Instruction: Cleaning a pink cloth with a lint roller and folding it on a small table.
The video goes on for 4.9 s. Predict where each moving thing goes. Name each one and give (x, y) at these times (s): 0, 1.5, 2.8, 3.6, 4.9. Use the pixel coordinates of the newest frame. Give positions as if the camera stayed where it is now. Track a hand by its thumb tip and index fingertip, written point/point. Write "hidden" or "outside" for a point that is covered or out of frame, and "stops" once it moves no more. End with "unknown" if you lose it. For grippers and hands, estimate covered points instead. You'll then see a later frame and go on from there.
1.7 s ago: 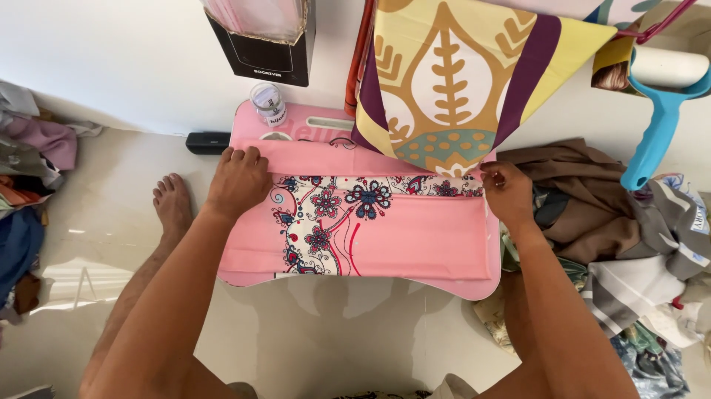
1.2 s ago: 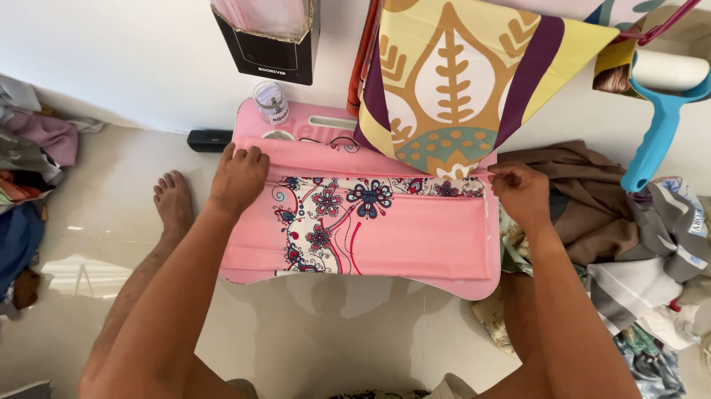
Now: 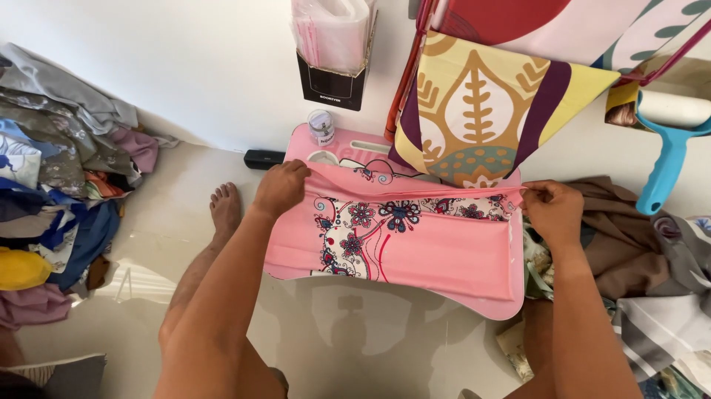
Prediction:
pink floral cloth: (394, 229) (395, 225) (388, 238) (390, 242) (389, 244)
left hand: (301, 177)/(308, 175) (315, 174)/(315, 168) (279, 234)/(281, 233) (274, 252)/(277, 252) (264, 258)/(266, 258)
right hand: (531, 193)/(524, 188) (528, 193)/(521, 186) (507, 276)/(504, 269) (504, 292)/(503, 288) (502, 295)/(501, 294)

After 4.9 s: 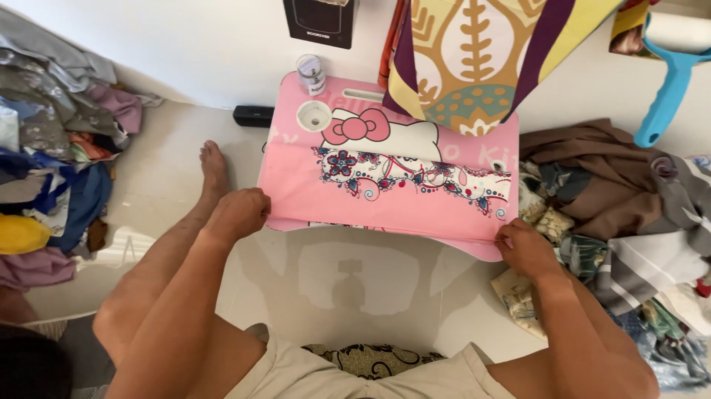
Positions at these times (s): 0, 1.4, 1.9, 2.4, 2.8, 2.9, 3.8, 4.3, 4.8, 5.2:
pink floral cloth: (386, 196) (382, 195) (382, 195) (383, 196) (381, 194) (378, 192) (384, 186) (366, 183) stops
left hand: (260, 214)/(262, 214) (374, 225)/(374, 218) (383, 221)/(378, 222) (380, 230)/(377, 228) (361, 181)/(352, 161) (357, 179)/(343, 153) (313, 174)/(299, 147) (300, 169)/(279, 143) (366, 236)/(368, 198) (392, 218)/(395, 203)
right hand: (500, 244)/(499, 243) (408, 230)/(406, 228) (406, 232)/(406, 228) (411, 235)/(410, 233) (433, 196)/(443, 182) (435, 194)/(452, 175) (473, 203)/(500, 183) (528, 200)/(554, 191) (660, 108)/outside (662, 106)/(697, 88)

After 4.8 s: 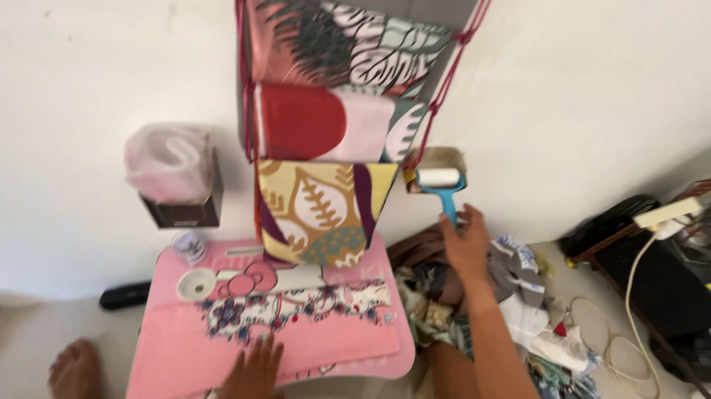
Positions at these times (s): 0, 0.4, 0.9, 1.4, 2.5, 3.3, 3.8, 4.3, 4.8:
blue lint roller: (444, 194) (447, 195) (329, 280) (245, 307) (223, 319) (279, 324) (151, 360) (324, 290) (380, 290)
left hand: (285, 382)/(278, 341) (308, 353)/(305, 337) outside/(315, 363) outside/(316, 363) outside/(312, 363) outside/(312, 362) (304, 397)/(306, 371) (315, 377)/(317, 357) (305, 378)/(303, 369)
right hand: (443, 220)/(464, 205) (444, 219)/(455, 205) (352, 289)/(346, 272) (269, 308)/(258, 297) (245, 319)/(233, 307) (298, 327)/(293, 311) (180, 363)/(168, 351) (342, 295)/(336, 283) (399, 295)/(393, 283)

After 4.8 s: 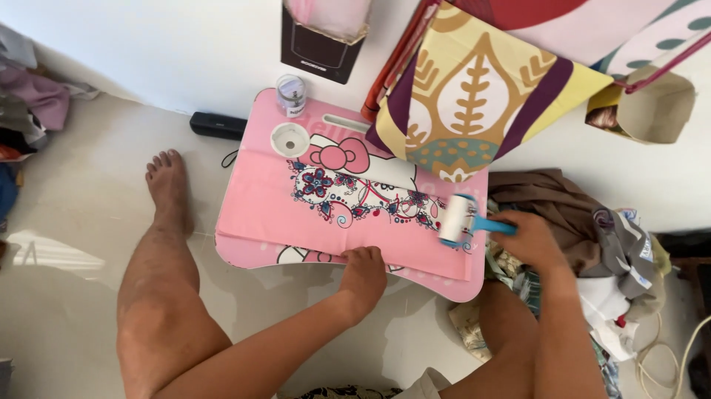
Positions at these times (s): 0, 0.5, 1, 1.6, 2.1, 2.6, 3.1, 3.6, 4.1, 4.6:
blue lint roller: (472, 222) (463, 238) (443, 248) (501, 224) (500, 198) (505, 195) (519, 212) (435, 216) (490, 231) (451, 207)
left hand: (368, 274)/(365, 263) (364, 274)/(366, 256) (354, 240)/(357, 208) (355, 242)/(357, 207) (355, 241)/(357, 206) (356, 241)/(358, 205) (349, 227)/(342, 190) (372, 241)/(371, 209) (401, 274)/(409, 242) (400, 304)/(419, 273)
right hand: (495, 236)/(490, 220) (486, 249)/(480, 235) (466, 259)/(458, 244) (520, 237)/(521, 232) (477, 209)/(489, 215) (485, 203)/(494, 210) (520, 220)/(529, 225) (447, 224)/(443, 212) (501, 243)/(500, 221) (457, 216)/(459, 206)

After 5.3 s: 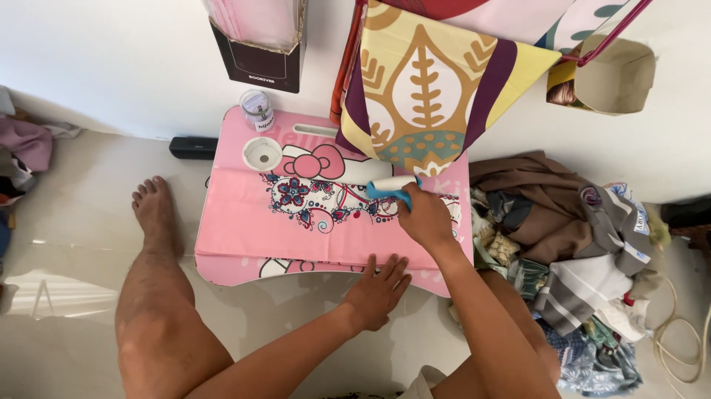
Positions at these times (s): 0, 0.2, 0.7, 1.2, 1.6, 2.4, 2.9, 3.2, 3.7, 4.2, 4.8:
blue lint roller: (397, 192) (377, 224) (348, 197) (299, 181) (275, 197) (230, 183) (267, 206) (202, 209) (312, 183) (449, 201) (393, 222)
left hand: (384, 314)/(405, 273) (383, 296)/(398, 263) (367, 291)/(380, 256) (347, 288)/(349, 252) (338, 277)/(339, 248) (324, 261)/(312, 234) (334, 265)/(333, 237) (337, 259)/(331, 238) (281, 207)/(261, 182) stops
right hand: (403, 205)/(407, 194) (389, 236)/(391, 230) (355, 212)/(359, 198) (307, 195)/(312, 185) (283, 210)/(289, 198) (247, 189)/(240, 173) (284, 213)/(278, 196) (220, 217)/(213, 200) (328, 191)/(323, 176) (465, 206)/(462, 195) (412, 231)/(404, 217)

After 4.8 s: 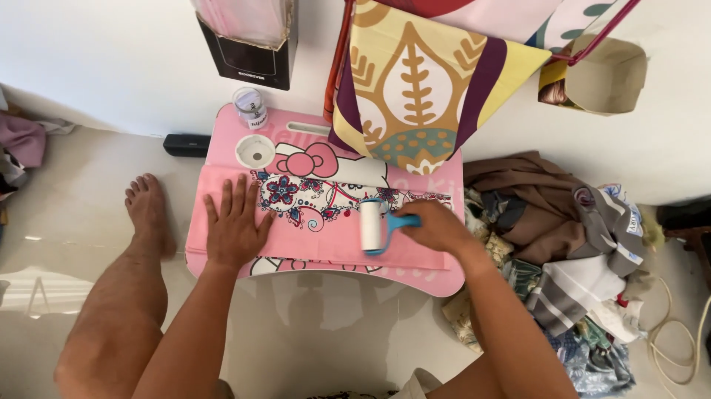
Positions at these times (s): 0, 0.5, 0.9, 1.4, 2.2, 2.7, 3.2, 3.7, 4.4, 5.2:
blue lint roller: (387, 224) (472, 232) (471, 240) (449, 219) (444, 208) (439, 232) (448, 204) (454, 216) (451, 238) (455, 225)
left hand: (274, 212)/(255, 183) (275, 211)/(254, 181) (433, 310)/(436, 266) (443, 326)/(448, 272) (439, 329)/(450, 273) (439, 332)/(451, 275) (376, 234)/(378, 218) (358, 230)/(347, 199) stops
right hand: (405, 233)/(398, 219) (488, 243)/(484, 228) (474, 255)/(478, 244) (453, 235)/(457, 225) (449, 226)/(452, 213) (448, 248)/(450, 237) (464, 214)/(459, 199) (472, 223)/(468, 210) (469, 241)/(463, 229) (472, 231)/(468, 220)

